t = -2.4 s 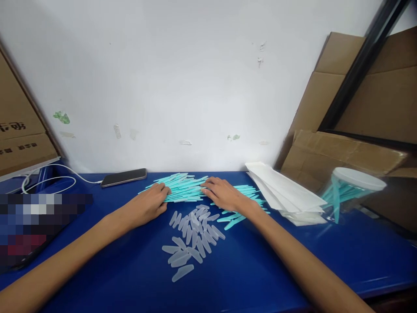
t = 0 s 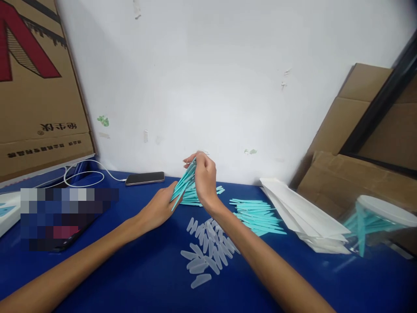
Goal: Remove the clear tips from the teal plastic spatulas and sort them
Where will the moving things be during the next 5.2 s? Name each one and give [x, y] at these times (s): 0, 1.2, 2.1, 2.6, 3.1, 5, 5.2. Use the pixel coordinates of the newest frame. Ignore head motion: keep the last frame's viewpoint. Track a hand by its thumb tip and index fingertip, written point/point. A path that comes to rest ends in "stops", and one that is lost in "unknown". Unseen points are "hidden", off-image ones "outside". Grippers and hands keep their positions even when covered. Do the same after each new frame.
bundle of teal plastic spatulas: [184, 183] [181, 189] [182, 195] [178, 190] [170, 194] [173, 200] [174, 199]
left hand: [185, 193]/[184, 197] [194, 197]/[184, 206] [174, 227]/[187, 203] [193, 200]/[181, 206] [184, 202]/[176, 208] [188, 205]/[185, 205] [187, 203]/[184, 208]
right hand: [200, 154]/[189, 164] [185, 166]/[190, 167] [189, 169]/[188, 164] [179, 171]/[177, 167] [160, 169]/[157, 180] [166, 181]/[161, 182] [166, 180]/[161, 182]

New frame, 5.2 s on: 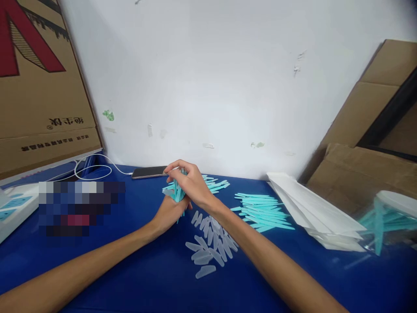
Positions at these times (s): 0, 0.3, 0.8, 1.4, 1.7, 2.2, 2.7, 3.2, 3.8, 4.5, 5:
bundle of teal plastic spatulas: [178, 191] [180, 185] [191, 190] [191, 189] [192, 190] [192, 189] [186, 184] [190, 188] [189, 187] [195, 194] [196, 194]
clear plastic tip: hidden hidden hidden [213, 187] [212, 188] [214, 185] [223, 182] [224, 181] [213, 217] hidden hidden
left hand: [191, 196]/[188, 201] [196, 190]/[184, 199] [205, 201]/[203, 209] [203, 196]/[199, 208] [204, 200]/[197, 208] [203, 195]/[198, 204] [199, 189]/[195, 201] [201, 192]/[191, 202] [200, 191]/[189, 203] [207, 204]/[197, 217] [205, 204]/[196, 214]
right hand: [170, 172]/[164, 174] [180, 163]/[173, 170] [209, 190]/[209, 186] [210, 188]/[210, 185] [211, 189]/[210, 193] [216, 183]/[213, 187] [224, 180]/[221, 186] [227, 176]/[224, 185] [208, 210]/[208, 213] [211, 191]/[210, 189] [215, 186]/[214, 186]

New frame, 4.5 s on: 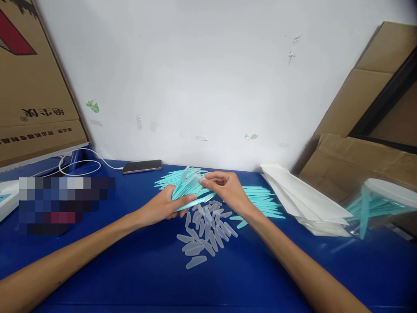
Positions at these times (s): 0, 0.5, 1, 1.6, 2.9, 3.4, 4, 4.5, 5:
handful of clear plastic tips: [203, 181] [209, 178] [215, 186] [208, 175] [215, 184] [208, 186] [206, 192] stops
right hand: [201, 183]/[201, 182] [206, 178]/[205, 178] [214, 185]/[214, 185] [211, 174]/[202, 175] [212, 185]/[210, 190] [210, 186]/[206, 194] [202, 195]/[205, 196] [202, 194]/[210, 185] [201, 192]/[205, 186]

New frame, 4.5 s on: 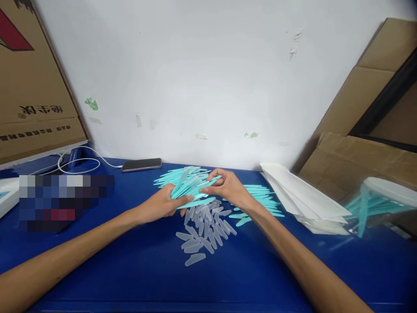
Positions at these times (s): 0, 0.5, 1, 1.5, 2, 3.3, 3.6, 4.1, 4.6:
bundle of teal plastic spatulas: [186, 188] [185, 187] [185, 188] [186, 189] [183, 182] stops
handful of clear plastic tips: [205, 189] [204, 188] [204, 189] [210, 184] [217, 183] hidden hidden hidden hidden
teal plastic spatula: hidden hidden hidden [200, 203] [216, 203] [246, 175] [240, 178] hidden hidden
left hand: [196, 198]/[188, 209] [196, 196]/[189, 207] [196, 194]/[188, 208] [197, 194]/[188, 209] [194, 187]/[181, 202] [191, 184]/[181, 199] [191, 185]/[181, 200] [192, 186]/[181, 202] [191, 183]/[183, 198]
right hand: [202, 192]/[210, 183] [201, 190]/[205, 184] [202, 192]/[205, 194] [209, 186]/[210, 187] [216, 179]/[214, 184] [242, 171]/[240, 174] [248, 178]/[244, 177] [252, 187]/[247, 186] [217, 175]/[213, 177]

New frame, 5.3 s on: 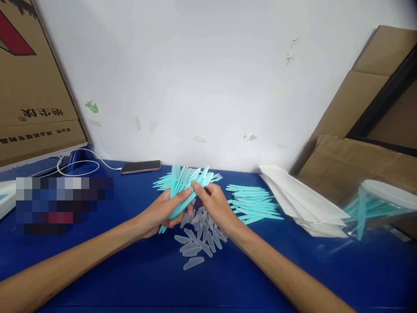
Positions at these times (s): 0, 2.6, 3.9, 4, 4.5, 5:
bundle of teal plastic spatulas: [179, 190] [174, 183] [180, 187] [180, 187] [173, 181] [175, 183]
clear plastic tip: hidden hidden [201, 182] [202, 181] [210, 188] hidden
left hand: [193, 189]/[192, 215] [189, 186]/[191, 197] [194, 189]/[190, 206] [194, 190]/[191, 205] [188, 183]/[189, 192] [190, 187]/[190, 198]

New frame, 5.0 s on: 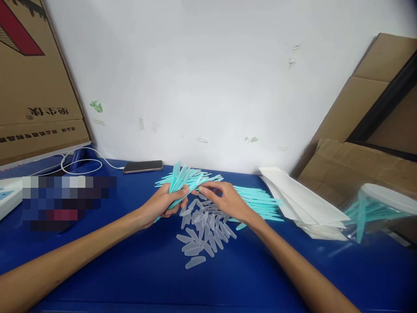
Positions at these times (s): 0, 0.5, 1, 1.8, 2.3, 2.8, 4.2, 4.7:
bundle of teal plastic spatulas: [178, 183] [189, 195] [192, 192] [190, 191] [185, 187] [185, 187] [193, 204] [191, 201]
clear plastic tip: hidden [200, 185] [205, 183] [228, 176] [200, 201] hidden hidden hidden
clear plastic tip: hidden hidden hidden hidden hidden hidden [204, 185] [218, 188]
left hand: [193, 187]/[193, 198] [203, 203]/[195, 218] [199, 197]/[189, 219] [194, 195]/[192, 213] [190, 186]/[194, 201] [190, 186]/[193, 201] [197, 200]/[190, 216] [194, 197]/[197, 215]
right hand: [202, 189]/[198, 197] [198, 189]/[198, 192] [202, 184]/[201, 193] [229, 169]/[227, 177] [202, 197]/[200, 205] [204, 192]/[201, 204] [201, 187]/[199, 191] [218, 180]/[215, 183]

